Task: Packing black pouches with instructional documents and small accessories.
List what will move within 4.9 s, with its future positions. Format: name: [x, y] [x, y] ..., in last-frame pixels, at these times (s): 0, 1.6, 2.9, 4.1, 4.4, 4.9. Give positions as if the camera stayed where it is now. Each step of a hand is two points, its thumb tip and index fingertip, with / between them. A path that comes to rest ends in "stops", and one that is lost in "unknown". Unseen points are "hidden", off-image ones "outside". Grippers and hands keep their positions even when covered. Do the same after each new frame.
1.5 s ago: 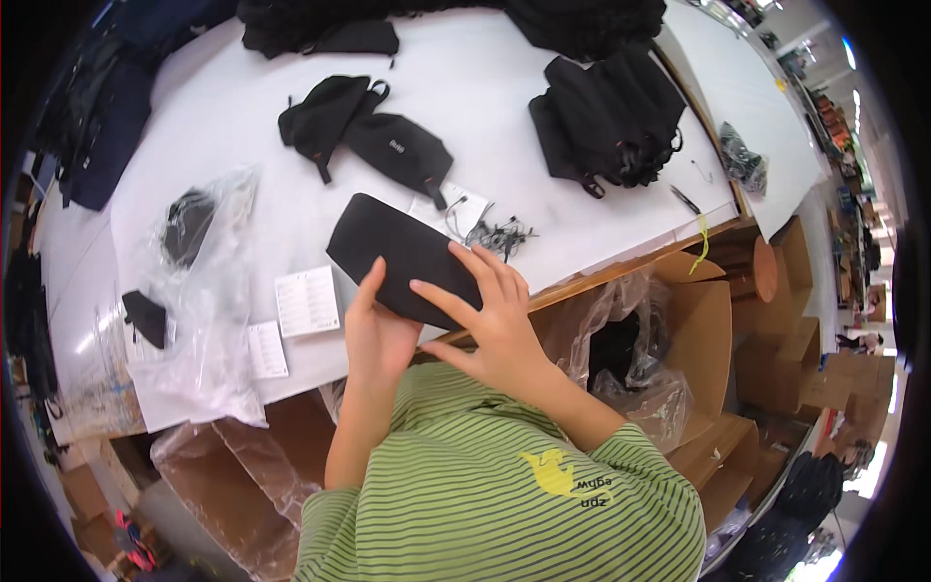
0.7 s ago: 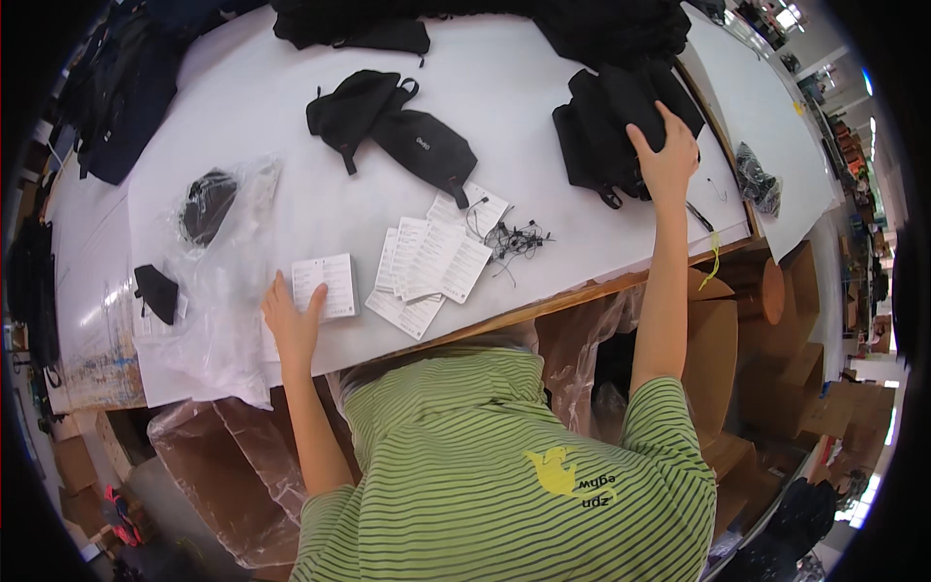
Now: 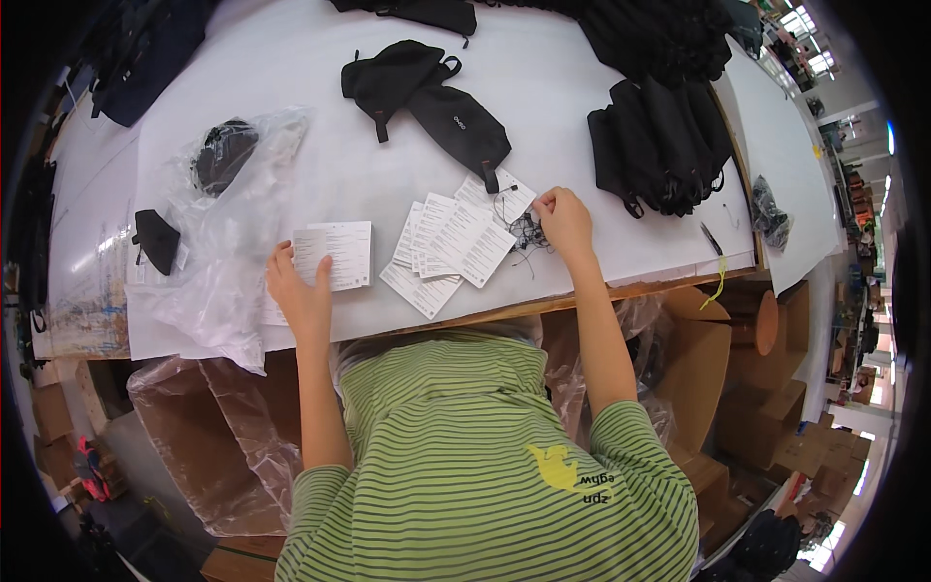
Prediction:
black zip pouch: [461, 127] [461, 127] [461, 127] [475, 193] [467, 206] [461, 208]
black and white hang tag: [330, 255] [403, 276] [447, 328] [465, 267] [484, 277] hidden
thin black tag string: [532, 207] [438, 259] [466, 286] [484, 250] [497, 247] [483, 260]
left hand: [327, 258]/[295, 246] [421, 275]/[425, 255] [458, 284]/[461, 290] [467, 250]/[466, 241] [430, 232]/[431, 230] [467, 273]/[464, 276]
right hand: [537, 207]/[547, 204] [445, 266]/[446, 265] [468, 298]/[474, 286] [481, 255]/[482, 249] [516, 242]/[515, 231] [510, 247]/[505, 244]

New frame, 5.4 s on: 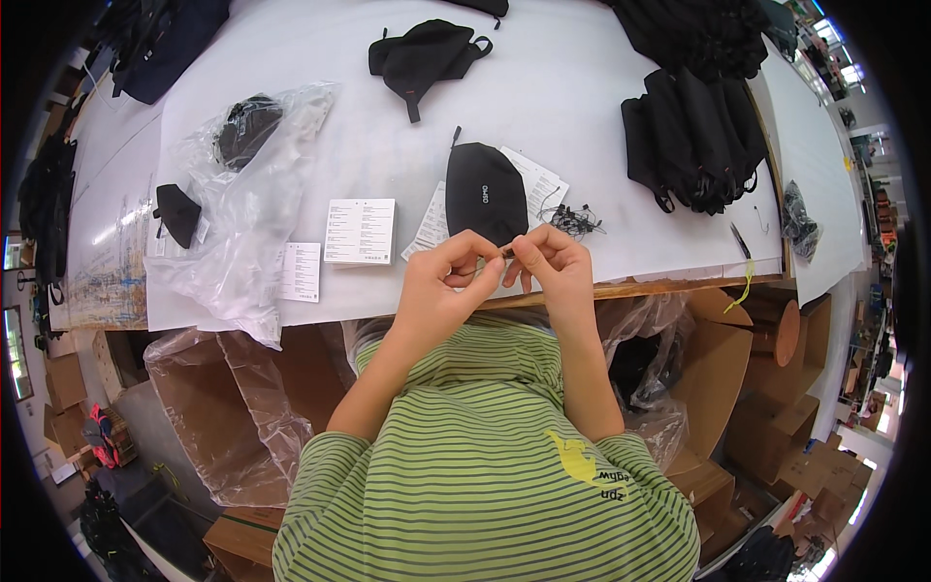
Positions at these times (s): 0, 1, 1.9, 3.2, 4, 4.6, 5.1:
black zip pouch: [486, 194] [489, 208] [481, 242] [456, 339] [418, 346] [463, 356] [478, 342]
black and white hang tag: hidden hidden [546, 305] hidden [601, 297] [576, 235] [512, 262]
thin black tag string: [506, 250] hidden hidden hidden [547, 305] [571, 305] hidden
left hand: [495, 266]/[490, 267] [538, 320]/[536, 312] [480, 272]/[489, 251] [434, 355]/[422, 345] [391, 356]/[403, 333] [435, 374]/[435, 357] [449, 363]/[445, 347]
right hand: [515, 242]/[513, 252] [474, 231]/[491, 213] [531, 236]/[538, 227] [516, 369]/[494, 327] [601, 312]/[594, 297] [577, 227]/[564, 232] [520, 236]/[523, 264]

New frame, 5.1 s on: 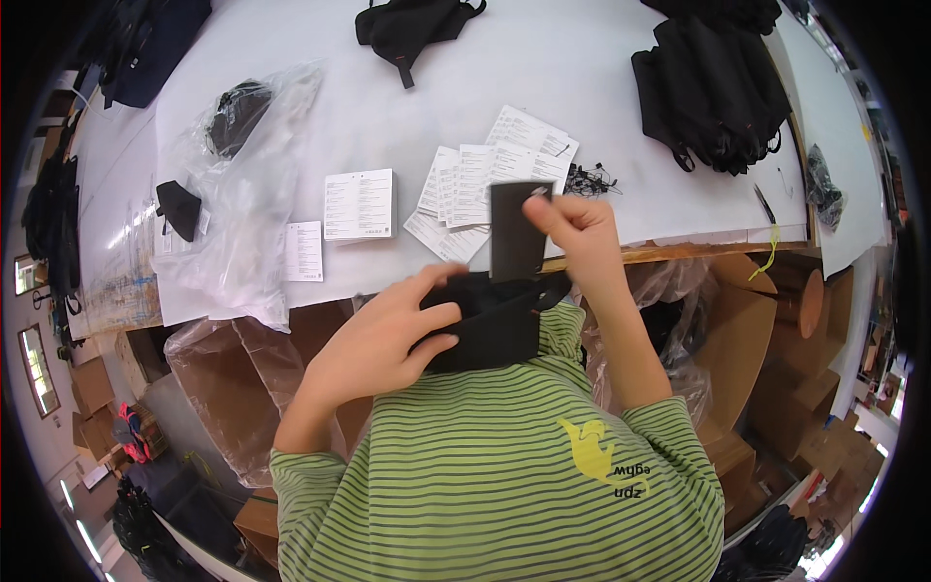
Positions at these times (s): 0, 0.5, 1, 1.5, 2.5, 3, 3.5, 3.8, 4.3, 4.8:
black zip pouch: [477, 323] [470, 308] [455, 298] [453, 296] [458, 299] [438, 249] [416, 214] [418, 202] [484, 255] [417, 203]
small white desiccant packet: hidden hidden hidden hidden [351, 119] [377, 139] hidden hidden hidden hidden
left hand: [455, 341]/[450, 324] [445, 307]/[444, 292] [271, 179]/[264, 146] [257, 185]/[246, 175] [359, 115]/[351, 113] [352, 141]/[356, 135] [390, 258]/[410, 196] [426, 216]/[414, 183] [495, 269]/[490, 223] [412, 183]/[440, 176]
right hand: [525, 201]/[531, 232] [497, 333]/[506, 303] [493, 316]/[506, 294] [492, 319]/[505, 295] [506, 322]/[514, 305] [492, 285]/[497, 270] [474, 266]/[484, 243] [537, 219]/[520, 227] [538, 170]/[544, 156] [482, 269]/[491, 254]

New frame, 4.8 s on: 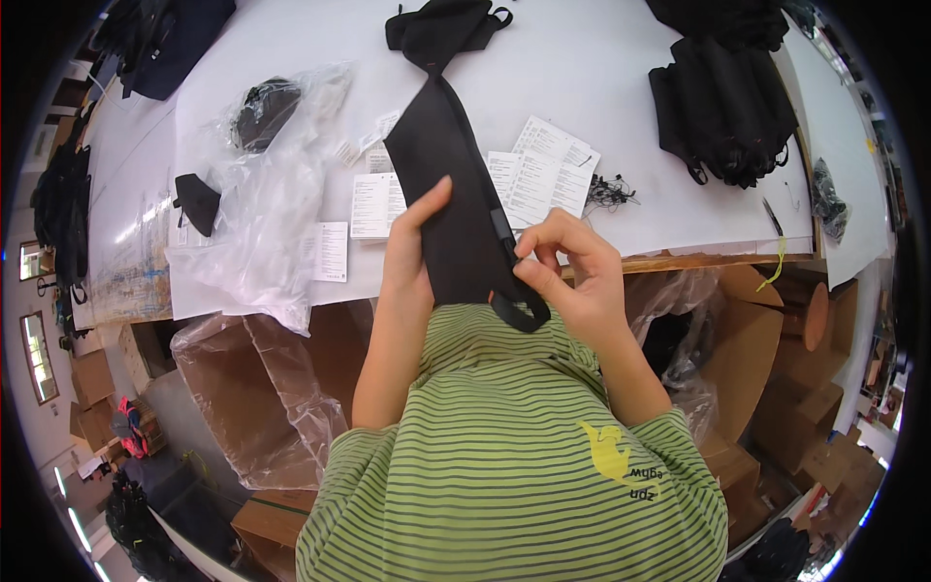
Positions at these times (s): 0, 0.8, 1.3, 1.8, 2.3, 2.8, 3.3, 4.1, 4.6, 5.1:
black zip pouch: [454, 201] [472, 182] [496, 199] [764, 91] stops
black and white hang tag: [378, 205] [378, 205] [378, 205] [378, 205] [378, 205] [385, 202] [384, 203] [385, 199] [403, 197] [483, 219]
thin black tag string: hidden hidden hidden hidden hidden hidden [570, 153] [648, 122] [660, 121] [522, 214]
bundle of black tag strings: [610, 192] [610, 192] [610, 192] [610, 192] [610, 192] hidden hidden [614, 152] [623, 153] [608, 167]
left hand: [447, 183]/[473, 178] [430, 197]/[469, 176] [438, 197]/[420, 185] [397, 209]/[355, 180] [378, 205]/[342, 181] [376, 207]/[343, 184] [375, 208]/[342, 184] [370, 188]/[361, 181] [435, 204]/[400, 180] [507, 228]/[493, 201]
right hand: [516, 266]/[526, 251] [505, 255]/[510, 216] [564, 212]/[568, 193] [774, 113]/[779, 109] [613, 162]/[617, 160] [584, 161]/[591, 160] [577, 156]/[581, 159] [673, 102]/[676, 99] [692, 101]/[693, 102] [529, 217]/[531, 215]

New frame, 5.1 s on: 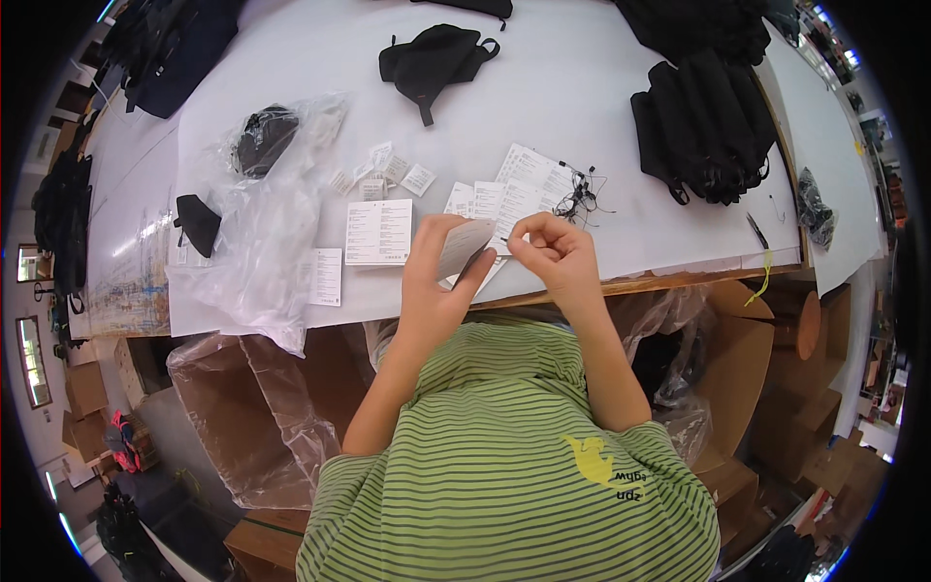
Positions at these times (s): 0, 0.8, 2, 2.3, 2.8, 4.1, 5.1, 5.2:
black zip pouch: [428, 64] [428, 64] [431, 60] [436, 68] [435, 71] [447, 176] [455, 203] [455, 204]
black and white hang tag: [463, 247] [467, 302] [671, 227] [597, 213] [529, 232] [451, 250] [506, 233] [506, 232]
thin black tag string: [503, 242] [481, 270] hidden hidden [554, 213] [498, 226] [504, 260] [505, 257]
left hand: [488, 255]/[475, 230] [468, 267]/[472, 271] [474, 117]/[462, 110] [456, 125]/[441, 124] [480, 125]/[457, 127] [434, 230]/[431, 223] [492, 267]/[489, 263] [492, 267]/[488, 260]
right hand: [510, 244]/[511, 242] [493, 273]/[495, 261] [716, 217]/[707, 214] [629, 221]/[628, 219] [555, 225]/[556, 225] [536, 241]/[540, 227] [512, 251]/[514, 255] [513, 249]/[514, 252]

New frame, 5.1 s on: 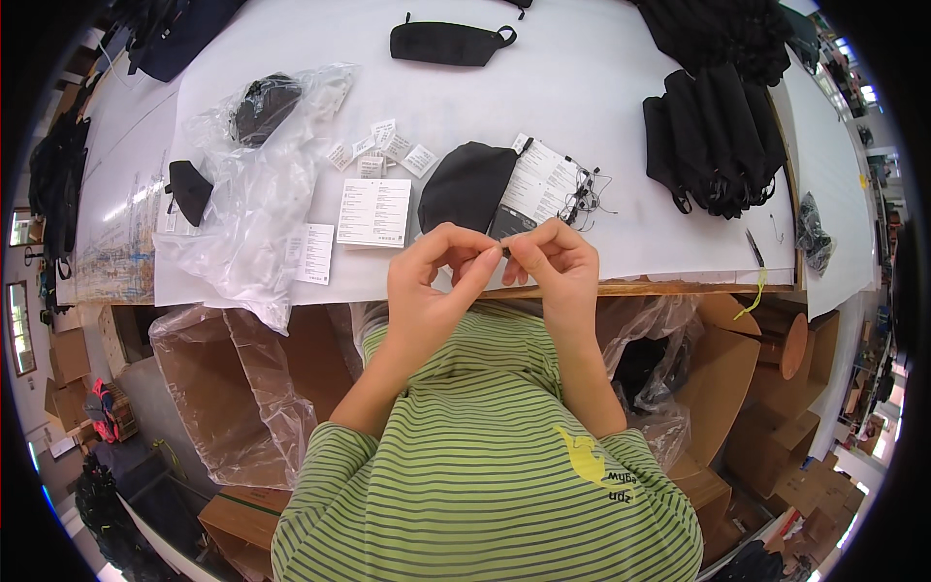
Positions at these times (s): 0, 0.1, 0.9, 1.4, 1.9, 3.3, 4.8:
black zip pouch: [465, 188] [465, 188] [473, 182] [492, 170] [479, 167] [437, 334] [455, 322]
black and white hang tag: [511, 224] [510, 223] [517, 254] [602, 198] [596, 219] [641, 242] [599, 200]
thin black tag string: [505, 252] [506, 248] [526, 242] [589, 216] [580, 206] [590, 280] [559, 263]
left hand: [492, 258]/[489, 253] [491, 258]/[488, 250] [492, 233]/[504, 223] [472, 167]/[479, 150] [460, 174]/[461, 162] [418, 355]/[411, 346] [441, 343]/[434, 332]
right hand: [514, 243]/[515, 247] [516, 241]/[516, 244] [529, 241]/[537, 249] [639, 220]/[631, 229] [623, 227]/[621, 234] [628, 253]/[625, 241] [612, 197]/[594, 194]

